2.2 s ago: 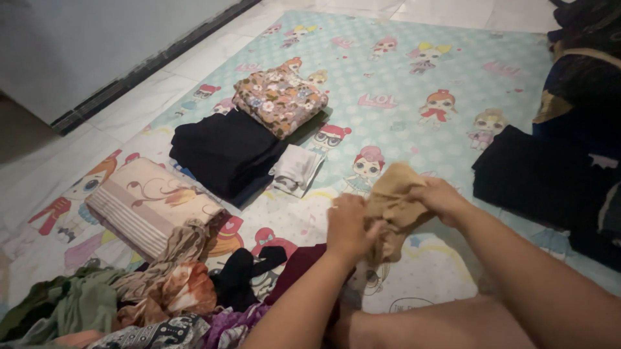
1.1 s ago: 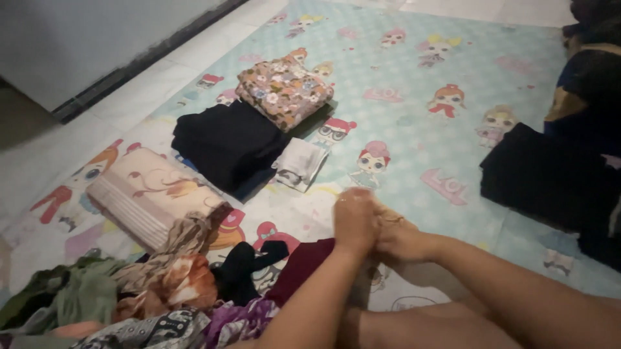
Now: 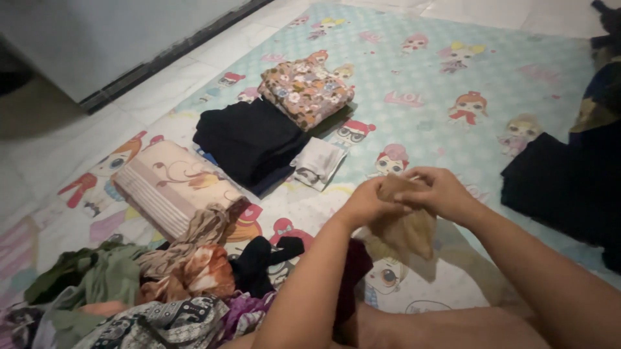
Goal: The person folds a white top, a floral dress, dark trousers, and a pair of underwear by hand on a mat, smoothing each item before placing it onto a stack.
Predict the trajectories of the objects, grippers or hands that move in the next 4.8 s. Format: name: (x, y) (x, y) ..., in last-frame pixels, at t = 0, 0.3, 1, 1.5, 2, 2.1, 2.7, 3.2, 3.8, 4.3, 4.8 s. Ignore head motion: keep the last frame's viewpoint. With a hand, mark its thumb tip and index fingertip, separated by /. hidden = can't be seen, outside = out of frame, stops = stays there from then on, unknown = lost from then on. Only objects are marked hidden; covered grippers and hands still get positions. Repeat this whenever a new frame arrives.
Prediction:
mustard tan underwear: (406, 217) (317, 171) (301, 205) (289, 215) stops
pale pinkish-beige underwear: (191, 238) (191, 238) (191, 238) (191, 238) (216, 229) (236, 226) (393, 198) (411, 174) (408, 215) (410, 215) (432, 210)
left hand: (403, 207)/(396, 181) (298, 176)/(296, 168) (300, 202)/(281, 182) (254, 242)/(243, 230) (300, 185)/(297, 189) (335, 167)/(340, 177) (364, 167)/(370, 135) (293, 156)/(291, 117) (343, 201)/(335, 201) (394, 196)/(393, 195) (341, 177)/(324, 180)
right hand: (403, 198)/(403, 185) (409, 169)/(406, 167) (370, 247)/(360, 217) (355, 282)/(339, 250) (364, 224)/(360, 192) (377, 200)/(375, 163) (427, 165)/(419, 160) (481, 159)/(486, 157) (398, 246)/(393, 235) (426, 189)/(417, 209) (563, 98)/(531, 150)

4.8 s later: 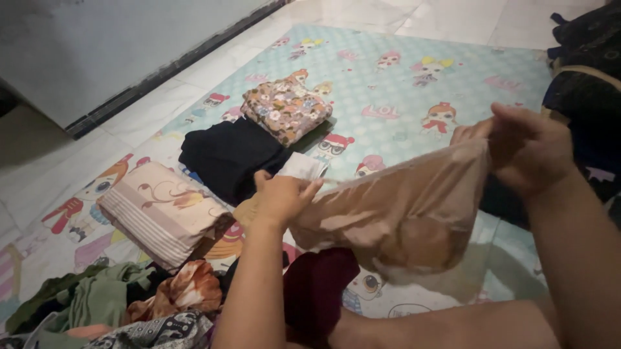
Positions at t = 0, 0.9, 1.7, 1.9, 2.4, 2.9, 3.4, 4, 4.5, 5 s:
pale pinkish-beige underwear: (403, 211) (400, 219) (409, 202) (406, 175) (409, 210) (394, 232) (459, 236) (467, 254) (437, 203) (410, 216)
left hand: (320, 185)/(304, 190) (318, 244)/(312, 234) (316, 195)/(331, 196) (267, 187)/(294, 184) (340, 232)/(327, 222) (315, 245)/(315, 238) (433, 222)/(435, 210) (423, 212)/(421, 228) (317, 183)/(317, 199) (302, 204)/(307, 198)
right hand: (500, 107)/(477, 153) (467, 191)/(456, 165) (494, 153)/(472, 153) (547, 127)/(524, 127) (494, 189)/(504, 200) (481, 245)/(465, 229) (465, 232)/(455, 236) (520, 203)/(520, 217) (594, 131)/(583, 148) (502, 150)/(506, 162)

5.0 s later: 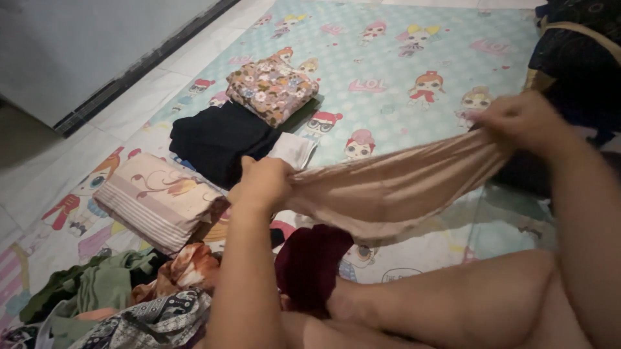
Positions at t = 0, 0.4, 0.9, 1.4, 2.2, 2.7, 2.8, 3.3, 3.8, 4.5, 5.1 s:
pale pinkish-beige underwear: (393, 187) (377, 117) (385, 199) (377, 191) (403, 171) (417, 183) (422, 178) (404, 181) (410, 180) (411, 180) (401, 173)
left hand: (287, 184)/(292, 179) (281, 171)/(290, 166) (307, 199)/(308, 203) (350, 175)/(340, 161) (341, 180)/(346, 181) (367, 192)/(353, 182) (368, 210)/(358, 203) (342, 187)/(349, 198) (371, 239)/(379, 223) (356, 204)/(337, 198) (333, 175)/(346, 182)
right hand: (481, 115)/(486, 126) (463, 137)/(463, 116) (458, 180)/(462, 187) (410, 174)/(405, 156) (450, 135)/(443, 140) (453, 136)/(450, 136) (455, 130)/(451, 131) (465, 127)/(459, 128) (460, 140)/(465, 145) stops

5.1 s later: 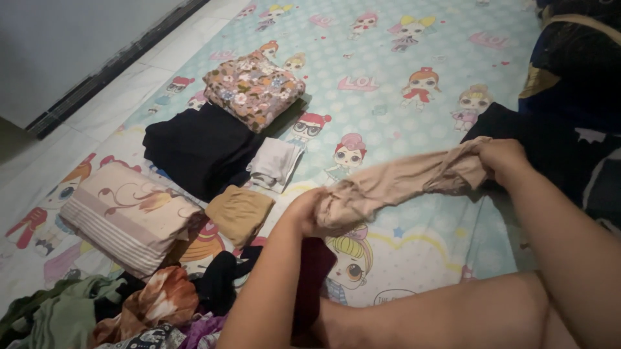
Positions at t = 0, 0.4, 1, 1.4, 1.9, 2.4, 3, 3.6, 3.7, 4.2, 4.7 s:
pale pinkish-beige underwear: (400, 183) (394, 174) (386, 178) (410, 154) (381, 191) (372, 196) (370, 195) (384, 183) (397, 181) (419, 196) (386, 216)
left hand: (324, 185)/(339, 193) (289, 173)/(287, 172) (341, 205)/(337, 188) (315, 168)/(315, 174) (239, 143)/(225, 159) (281, 244)/(273, 232) (303, 182)/(293, 170) (324, 199)/(325, 200) (322, 191)/(323, 194) (330, 171)/(334, 185) (358, 210)/(358, 198)
right hand: (471, 147)/(474, 149) (476, 139)/(470, 141) (434, 180)/(426, 162) (492, 108)/(483, 117) (502, 116)/(515, 129) (488, 192)/(497, 196) (420, 164)/(425, 143) (444, 158)/(442, 165) (454, 142)/(451, 148) (461, 139)/(459, 144) (400, 197)/(415, 179)

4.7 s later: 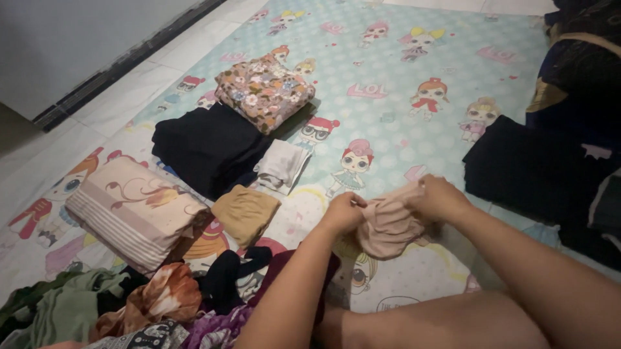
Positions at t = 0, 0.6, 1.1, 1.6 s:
pale pinkish-beige underwear: (390, 222) (409, 203) (390, 230) (393, 214)
left hand: (363, 215)/(362, 204) (385, 221)/(385, 216) (374, 208)/(382, 204) (377, 193)/(361, 187)
right hand: (405, 204)/(420, 186) (418, 175)/(431, 178) (390, 202)/(397, 202) (396, 208)/(389, 205)

